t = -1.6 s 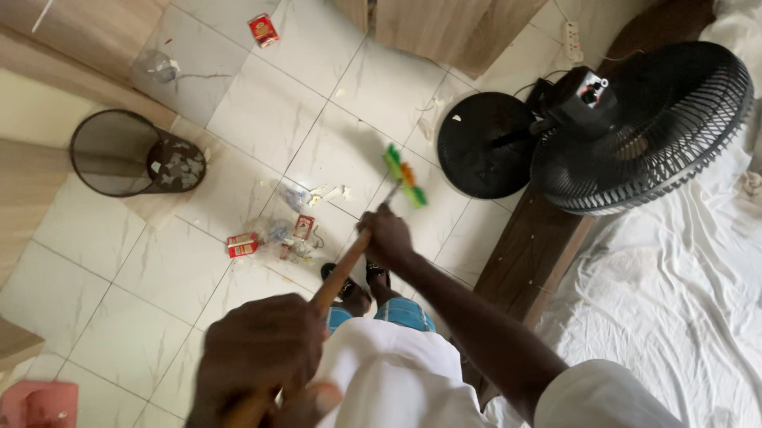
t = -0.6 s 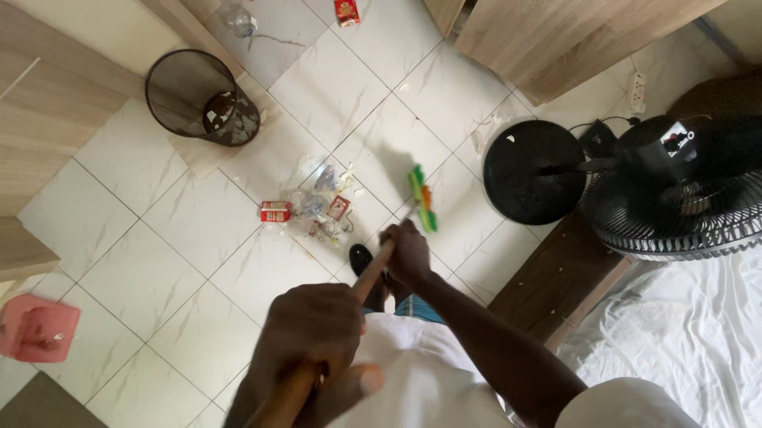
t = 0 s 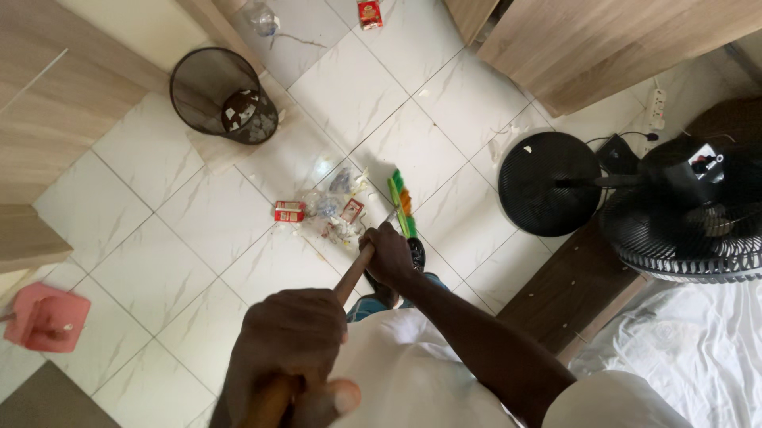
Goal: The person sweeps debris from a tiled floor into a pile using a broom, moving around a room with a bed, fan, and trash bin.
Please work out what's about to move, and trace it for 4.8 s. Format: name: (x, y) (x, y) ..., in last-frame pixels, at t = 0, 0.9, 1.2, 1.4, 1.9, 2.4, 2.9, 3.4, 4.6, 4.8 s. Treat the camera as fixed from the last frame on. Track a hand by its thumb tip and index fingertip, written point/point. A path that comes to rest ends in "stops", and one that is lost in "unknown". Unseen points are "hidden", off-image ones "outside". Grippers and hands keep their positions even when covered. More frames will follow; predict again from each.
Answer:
broom with green and orange bristles: (370, 248) (571, 110) (578, 97) (576, 89) (602, 112) (544, 105) (536, 118) (514, 119) (461, 148) (412, 155)
left hand: (365, 396)/(293, 380) (625, 112)/(608, 131) (690, 88)/(662, 109) (749, 64)/(689, 83) (692, 95)/(662, 115) (732, 70)/(631, 108) (654, 90)/(599, 118) (624, 130)/(569, 136) (476, 118)/(463, 155) (419, 120)/(413, 165)
right hand: (364, 248)/(367, 243) (529, 130)/(534, 134) (521, 125)/(522, 129) (507, 128)/(509, 129) (543, 141)/(547, 146) (483, 146)/(485, 147) (485, 146)/(487, 151) (470, 147)/(467, 152) (446, 158)/(456, 163) (398, 172)/(406, 173)

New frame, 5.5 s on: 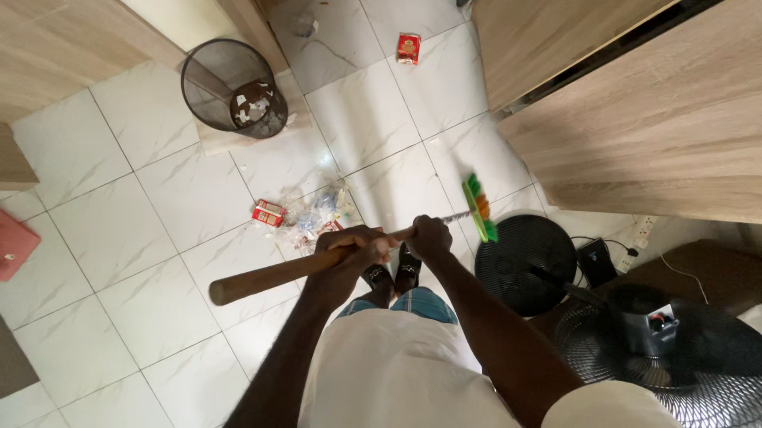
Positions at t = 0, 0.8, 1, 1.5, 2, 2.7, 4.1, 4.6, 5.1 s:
broom with green and orange bristles: (410, 232) (379, 183) (444, 163) (442, 132) (474, 131) (382, 181) (409, 14) outside outside
red carton with gold emblem: (408, 49) (408, 49) (408, 49) (408, 49) (408, 49) (408, 49) (408, 49) outside outside
heap of plastic wrappers and paper scraps: (310, 218) (310, 218) (310, 218) (310, 218) (310, 218) (337, 173) (313, 207) stops
left hand: (381, 245)/(368, 265) (362, 198)/(336, 224) (456, 169)/(451, 175) (506, 109)/(489, 140) (494, 116)/(495, 125) (429, 145)/(420, 183) outside/(422, 17) outside outside
right hand: (405, 231)/(411, 232) (375, 187)/(382, 190) (432, 170)/(439, 172) (414, 157)/(415, 153) (448, 148)/(457, 148) (369, 205)/(377, 192) (400, 48)/(406, 48) outside outside

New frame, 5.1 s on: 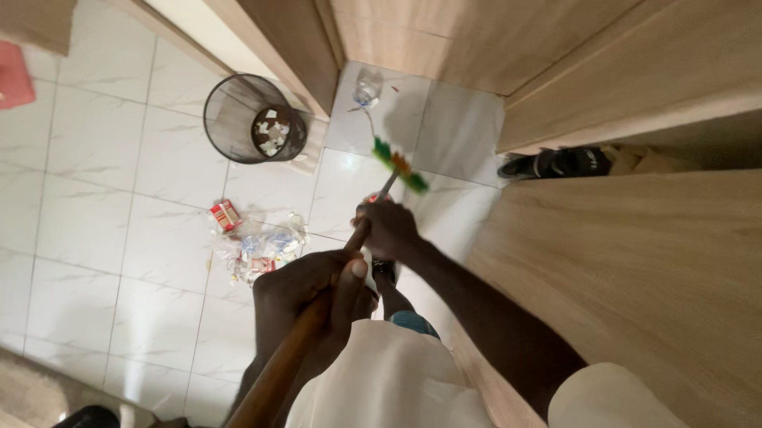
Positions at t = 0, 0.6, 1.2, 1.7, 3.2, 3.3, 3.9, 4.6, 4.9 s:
broom with green and orange bristles: (363, 226) (342, 188) (335, 174) (334, 235) (313, 299) (300, 319) (188, 397) outside (174, 424)
red carton with gold emblem: (375, 199) (377, 209) (377, 209) (377, 209) (377, 209) (377, 209) (377, 209) (252, 264) (248, 258)
heap of plastic wrappers and paper scraps: (262, 244) (262, 244) (262, 244) (262, 244) (262, 244) (262, 244) (262, 244) (233, 262) (229, 259)
crumpled clear plastic piece: (367, 88) (340, 119) (332, 173) (337, 178) (331, 204) (331, 204) (331, 204) (100, 373) (253, 225)
left hand: (361, 259)/(366, 268) (333, 210)/(341, 218) (320, 211)/(320, 204) (321, 267)/(328, 280) (257, 379)/(264, 366) (240, 401)/(248, 390) outside outside outside
right hand: (353, 226)/(360, 226) (345, 193)/(345, 187) (343, 178)/(342, 173) (339, 238)/(341, 234) (327, 283)/(332, 272) (316, 294)/(322, 285) (226, 347)/(243, 347) (171, 402)/(179, 394) (221, 376)/(230, 369)

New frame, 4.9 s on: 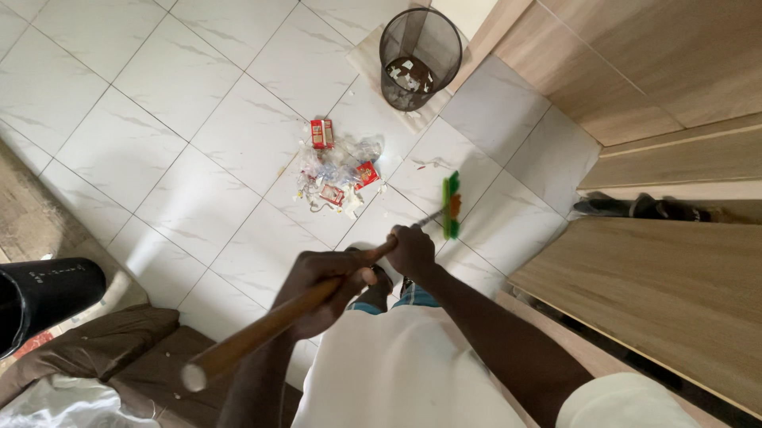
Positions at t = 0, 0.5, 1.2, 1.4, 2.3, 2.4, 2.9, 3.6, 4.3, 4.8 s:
broom with green and orange bristles: (392, 244) (325, 244) (381, 197) (362, 192) (333, 171) (330, 157) (319, 197) (274, 207) (277, 219) (288, 202)
red carton with white label: (321, 133) (321, 133) (321, 133) (321, 133) (321, 133) (321, 133) (241, 139) (220, 146) (220, 146) (286, 168)
heap of plastic wrappers and paper scraps: (337, 170) (337, 170) (337, 170) (337, 170) (337, 170) (337, 170) (306, 173) (212, 182) (212, 182) (260, 206)
left hand: (372, 271)/(378, 260) (299, 290)/(303, 267) (372, 206)/(381, 205) (361, 193)/(363, 191) (319, 184)/(323, 177) (325, 178)/(325, 171) (293, 219)/(294, 215) (274, 216)/(273, 217) (262, 229)/(268, 235) (310, 214)/(283, 208)
right hand: (383, 240)/(389, 239) (326, 245)/(332, 241) (376, 207)/(381, 205) (358, 207)/(363, 204) (341, 185)/(343, 180) (341, 165)/(342, 159) (334, 198)/(334, 194) (267, 213)/(278, 204) (288, 219)/(295, 214) (299, 210)/(301, 207)

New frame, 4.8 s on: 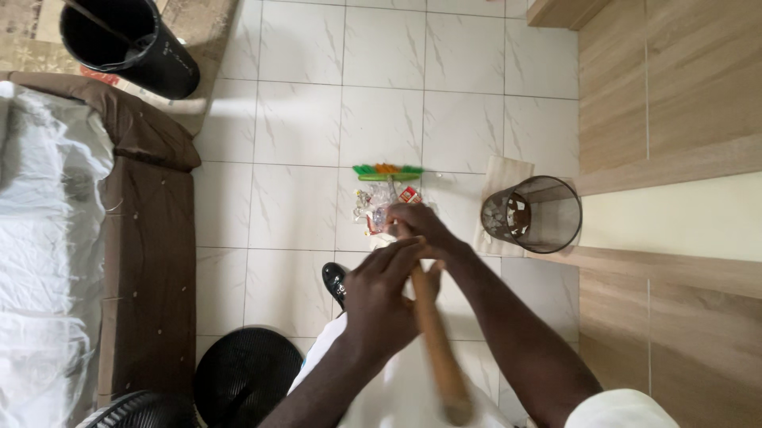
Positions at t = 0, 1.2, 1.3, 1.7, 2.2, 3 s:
broom with green and orange bristles: (402, 228) (396, 244) (402, 246) (348, 250) (338, 260) (308, 241)
left hand: (433, 270)/(426, 250) (437, 276)/(449, 248) (443, 276)/(454, 249) (410, 291)/(415, 265) (392, 293)/(398, 268) (354, 279)/(360, 247)
right hand: (386, 228)/(389, 228) (402, 249)/(400, 244) (407, 252)/(404, 244) (367, 263)/(362, 253) (355, 266)/(354, 263) (323, 246)/(326, 242)

